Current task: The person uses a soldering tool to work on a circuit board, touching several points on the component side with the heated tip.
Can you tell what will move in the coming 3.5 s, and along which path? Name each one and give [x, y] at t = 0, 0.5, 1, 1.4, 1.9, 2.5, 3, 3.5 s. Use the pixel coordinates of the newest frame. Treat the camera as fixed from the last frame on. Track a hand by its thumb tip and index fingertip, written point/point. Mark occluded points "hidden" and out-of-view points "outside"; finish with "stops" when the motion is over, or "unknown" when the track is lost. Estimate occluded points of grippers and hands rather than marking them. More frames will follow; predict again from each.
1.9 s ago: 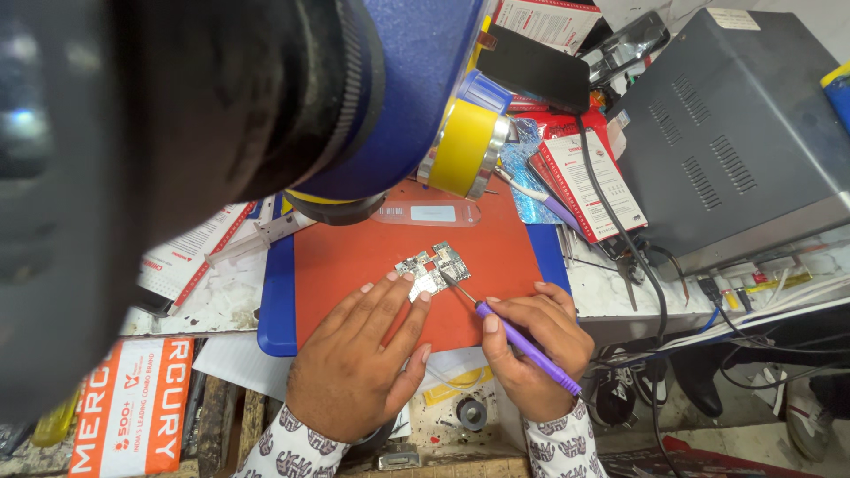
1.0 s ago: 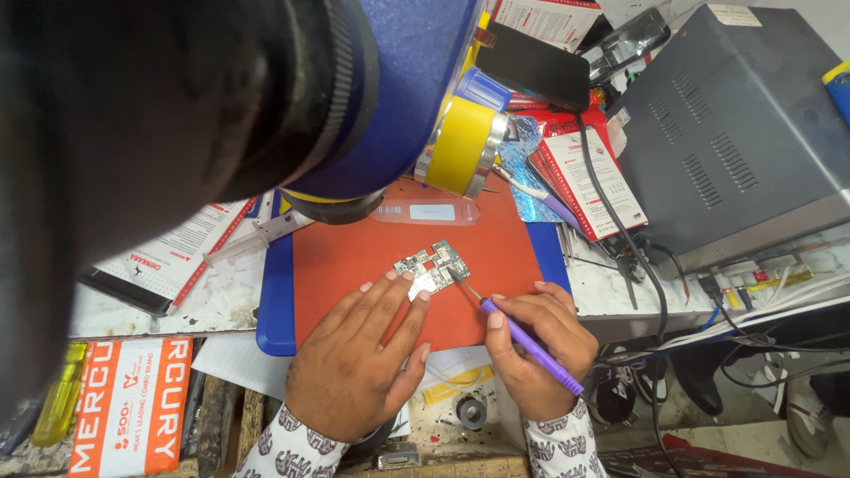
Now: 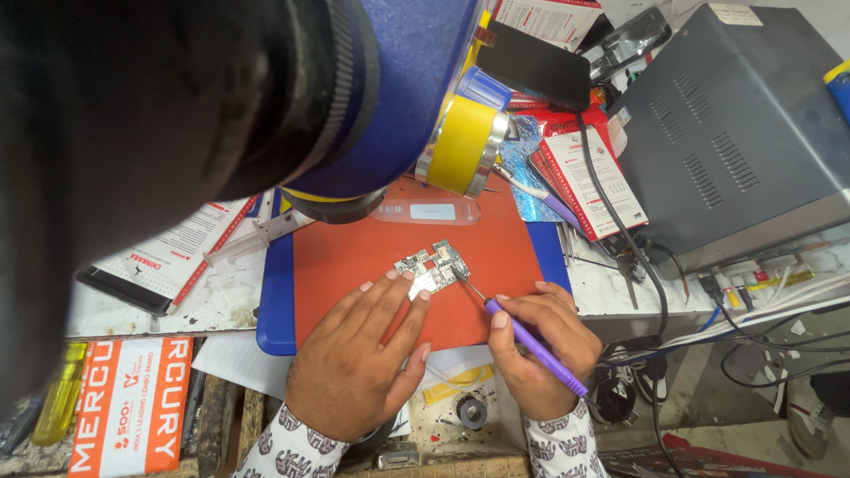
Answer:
purple-handled tool with metal tip: [525, 337] [521, 341] [518, 340] [521, 339] [518, 340] [524, 338] [541, 329] [550, 277]
right hand: [496, 311]/[500, 303] [494, 313]/[499, 305] [494, 312]/[497, 304] [493, 313]/[497, 303] [492, 311]/[497, 303] [501, 311]/[503, 300] [523, 311]/[523, 292] [536, 281]/[526, 266]

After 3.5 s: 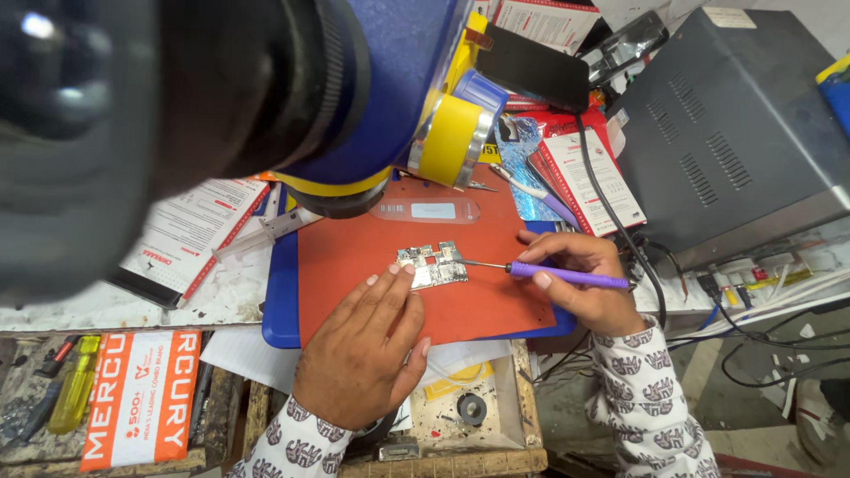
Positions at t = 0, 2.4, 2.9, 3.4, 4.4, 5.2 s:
right hand: [535, 276]/[524, 262] [527, 282]/[518, 267] [526, 282]/[518, 267] [528, 283]/[518, 267] [536, 290]/[524, 279] [531, 288]/[522, 277]

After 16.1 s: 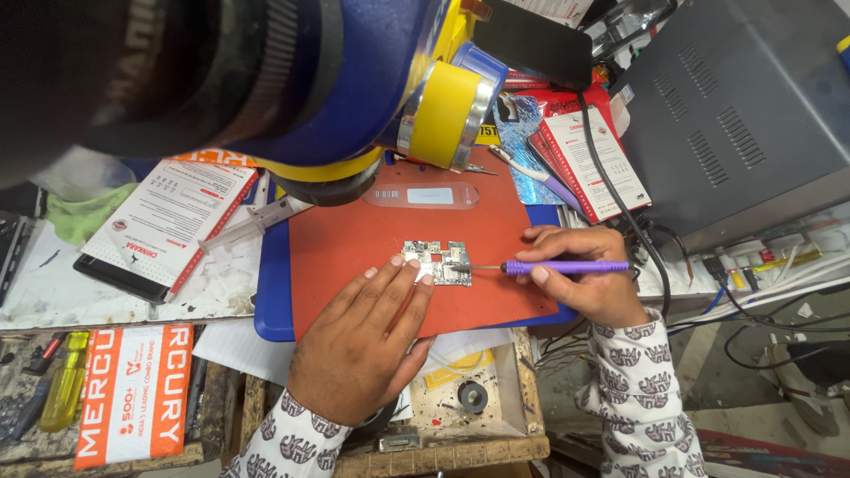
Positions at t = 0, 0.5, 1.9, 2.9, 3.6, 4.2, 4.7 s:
purple-handled tool with metal tip: [543, 267] [546, 270] [558, 266] stops
right hand: [535, 270]/[523, 261] [537, 273]/[526, 265] [546, 268]/[536, 263] stops

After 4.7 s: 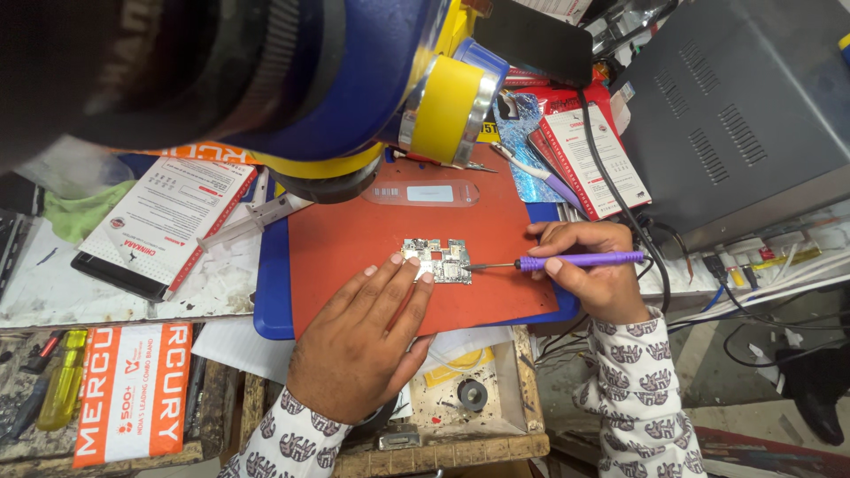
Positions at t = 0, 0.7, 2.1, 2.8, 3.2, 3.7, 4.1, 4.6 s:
purple-handled tool with metal tip: [558, 262] [562, 260] [553, 269] [551, 266] [549, 268] [557, 309] [529, 360] [525, 365]
small circuit board: [436, 262] [436, 262] [436, 262] [436, 262] [436, 262] [436, 262] [440, 263] [451, 274]
left hand: [428, 344]/[426, 277] [429, 345]/[426, 278] [427, 344]/[425, 280] [429, 345]/[424, 281] [429, 345]/[424, 282] [436, 341]/[424, 274] [438, 344]/[427, 286] [446, 363]/[440, 301]
right hand: [548, 265]/[537, 260] [551, 261]/[541, 257] [544, 267]/[533, 262] [542, 269]/[531, 264] [542, 272]/[531, 266] [549, 301]/[542, 279] [509, 341]/[518, 318] [505, 346]/[513, 326]

